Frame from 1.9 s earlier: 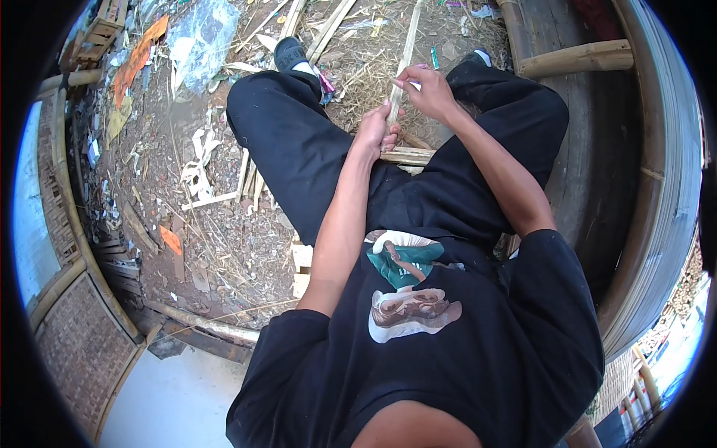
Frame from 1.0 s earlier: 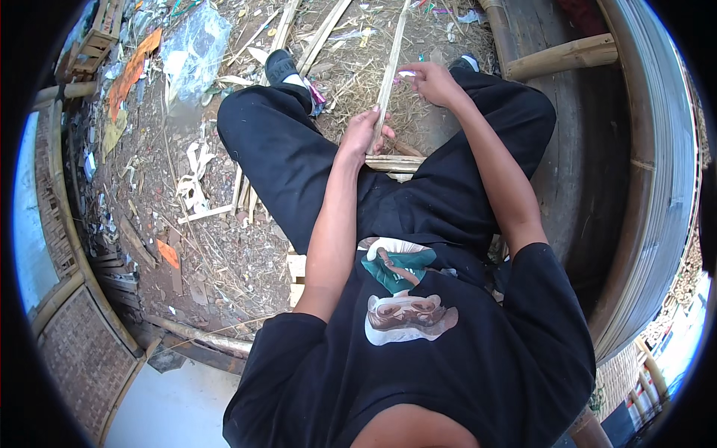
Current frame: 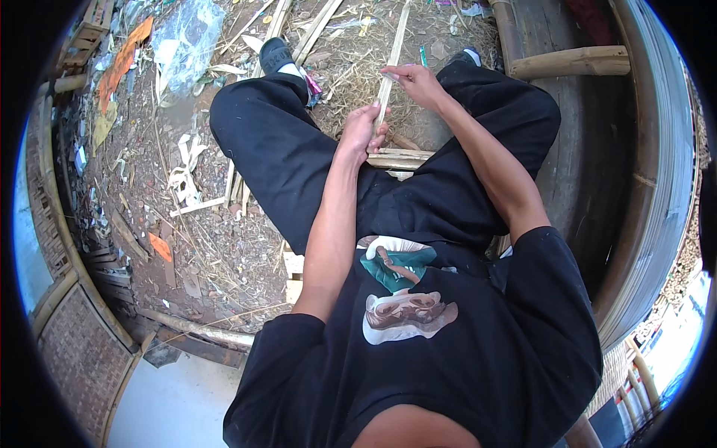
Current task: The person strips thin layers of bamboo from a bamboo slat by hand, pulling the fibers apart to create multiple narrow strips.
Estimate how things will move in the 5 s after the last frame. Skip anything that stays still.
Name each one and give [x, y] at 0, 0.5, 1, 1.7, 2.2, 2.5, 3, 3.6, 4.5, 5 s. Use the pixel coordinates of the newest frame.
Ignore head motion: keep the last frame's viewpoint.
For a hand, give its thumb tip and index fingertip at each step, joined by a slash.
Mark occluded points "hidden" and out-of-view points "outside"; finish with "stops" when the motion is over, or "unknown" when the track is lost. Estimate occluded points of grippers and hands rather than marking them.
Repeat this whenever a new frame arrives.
small white blade: [391, 76] [403, 74] [435, 116] [389, 64] [390, 74] [392, 80] [394, 77] [394, 110] [407, 71] [390, 66]
left hand: [376, 101]/[390, 109] [376, 99]/[390, 108] [365, 90]/[389, 106] [371, 92]/[384, 109] [357, 89]/[381, 104] [356, 87]/[381, 104] [357, 88]/[378, 101] [345, 95]/[372, 109] [371, 98]/[383, 105] [387, 111]/[388, 105]
right hand: [394, 70]/[383, 64] [386, 71]/[387, 67] [426, 120]/[425, 112] [398, 61]/[386, 52] [398, 71]/[382, 64] [397, 77]/[382, 68] [380, 72]/[383, 68] [375, 103]/[378, 101] [410, 74]/[407, 63] [397, 64]/[385, 54]

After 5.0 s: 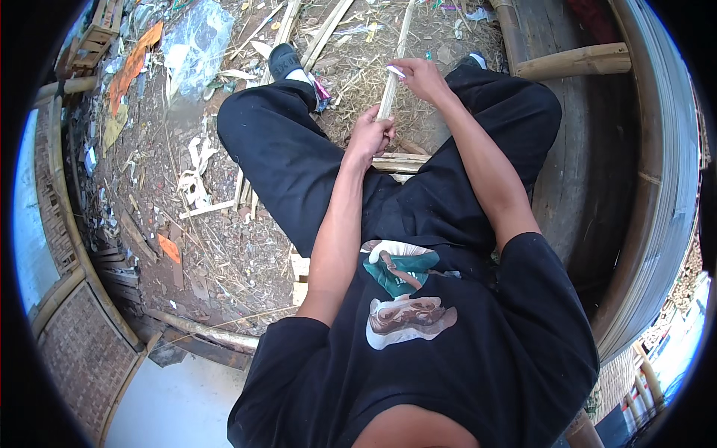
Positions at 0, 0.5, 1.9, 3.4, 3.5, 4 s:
small white blade: [395, 72] [392, 61] [391, 76] [421, 104] [415, 90] [396, 75]
left hand: [392, 116]/[394, 110] [394, 119]/[389, 103] [392, 121]/[387, 108] [381, 105]/[387, 108] [384, 107]/[389, 108] [399, 112]/[398, 112]
right hand: [402, 70]/[390, 60] [399, 58]/[386, 51] [382, 75]/[388, 70] [412, 106]/[413, 93] [414, 99]/[408, 82] [403, 70]/[389, 64]

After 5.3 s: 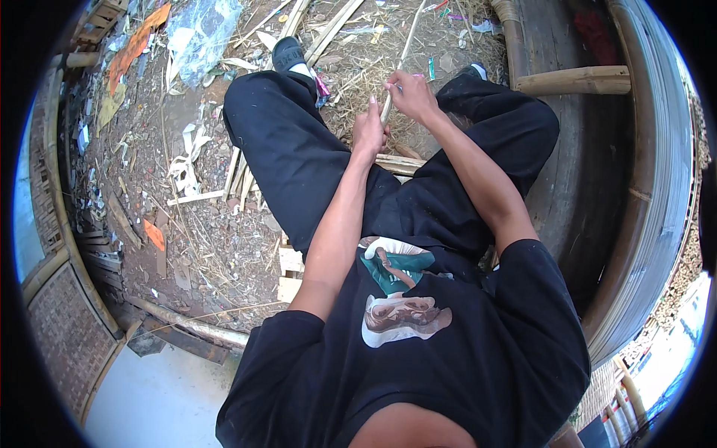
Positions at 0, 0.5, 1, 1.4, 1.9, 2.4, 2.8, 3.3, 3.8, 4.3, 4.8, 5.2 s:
small white blade: [395, 86] [410, 87] [423, 87] [411, 80] [400, 76] [403, 75] [401, 76] [399, 79] [397, 81] [398, 81] [394, 86] [399, 80]
left hand: [372, 94]/[388, 110] [352, 96]/[386, 113] [389, 109]/[391, 117] [393, 112]/[392, 126] [398, 122]/[399, 121] [397, 122]/[397, 120] [397, 121]/[396, 121] [394, 122]/[393, 123] stops
right hand: [387, 81]/[392, 80] [385, 91]/[388, 93] [418, 92]/[416, 82] [410, 77]/[407, 72] [408, 75]/[398, 66] [407, 71]/[409, 67] [410, 73]/[398, 65] [401, 77]/[391, 72] [405, 76]/[393, 68] [403, 77]/[390, 70] [397, 80]/[385, 73] [404, 74]/[399, 72]

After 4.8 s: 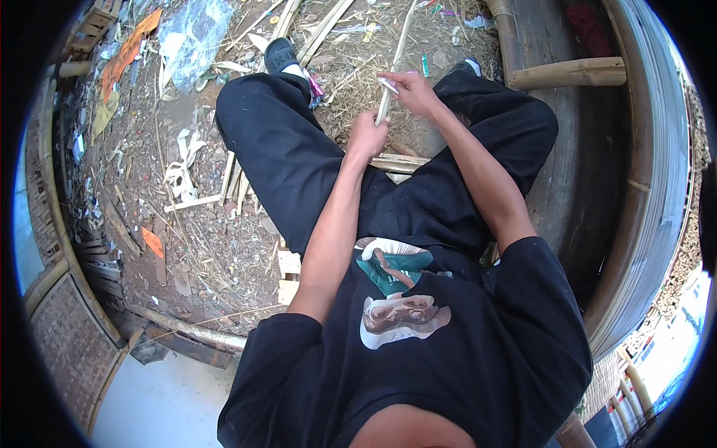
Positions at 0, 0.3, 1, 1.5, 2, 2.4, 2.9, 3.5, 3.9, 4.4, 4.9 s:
small white blade: [388, 85] [392, 79] [383, 88] [384, 91] [389, 90] [397, 75] [391, 79] [397, 74] [391, 75] [383, 82] [386, 89]
left hand: [386, 116]/[384, 123] [386, 117]/[384, 123] [385, 118]/[384, 123] [382, 119]/[379, 124] [385, 122]/[380, 124] [386, 119]/[385, 124] [389, 118]/[391, 117] [366, 102]/[382, 118] [368, 102]/[382, 116] [361, 98]/[374, 110] [353, 96]/[374, 111]
right hand: [390, 80]/[378, 72] [397, 73]/[392, 71] [389, 85]/[385, 84] [383, 87]/[385, 88] [382, 85]/[387, 85] [396, 74]/[401, 71] [398, 78]/[401, 77] [399, 75]/[399, 76] [395, 76]/[386, 65] [392, 81]/[378, 69] [389, 89]/[378, 78]

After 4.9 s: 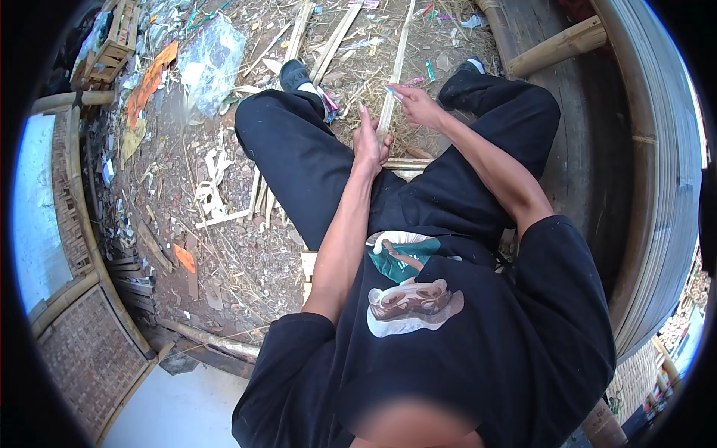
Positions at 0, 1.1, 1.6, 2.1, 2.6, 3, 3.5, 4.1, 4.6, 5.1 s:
small white blade: [393, 92] hidden hidden [404, 89] [412, 89] [418, 88] [427, 88] [400, 82] [397, 78] [396, 86]
left hand: [360, 100]/[385, 114] [388, 114]/[394, 118] [385, 110]/[392, 118] [373, 100]/[400, 114] [384, 109]/[396, 114] [384, 109]/[395, 112] [373, 101]/[396, 112] [374, 101]/[396, 113] [375, 97]/[399, 109] [366, 98]/[393, 114]
right hand: [396, 91]/[385, 83] [392, 85]/[394, 86] [398, 91]/[391, 86] [395, 89]/[398, 75] [395, 95]/[387, 87] [402, 110]/[389, 102] [425, 89]/[421, 78] [403, 82]/[396, 73] [404, 75]/[393, 67] [402, 81]/[389, 73]

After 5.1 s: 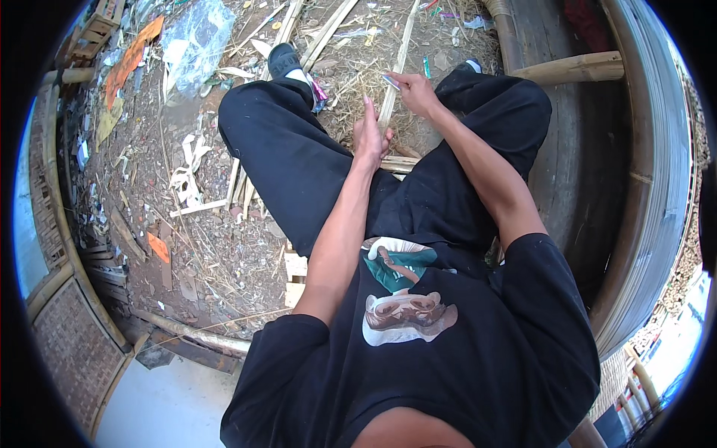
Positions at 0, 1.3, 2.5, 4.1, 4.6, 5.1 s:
small white blade: [392, 83] hidden [436, 102] [388, 91] [390, 90] hidden
left hand: [363, 95]/[387, 112] [386, 109]/[390, 119] [356, 95]/[387, 113] [356, 92]/[387, 112] [356, 92]/[385, 111] [372, 102]/[385, 110]
right hand: [399, 79]/[387, 69] [390, 78]/[393, 77] [423, 95]/[431, 92] [392, 90]/[381, 81] [385, 89]/[382, 79] [386, 85]/[383, 82]

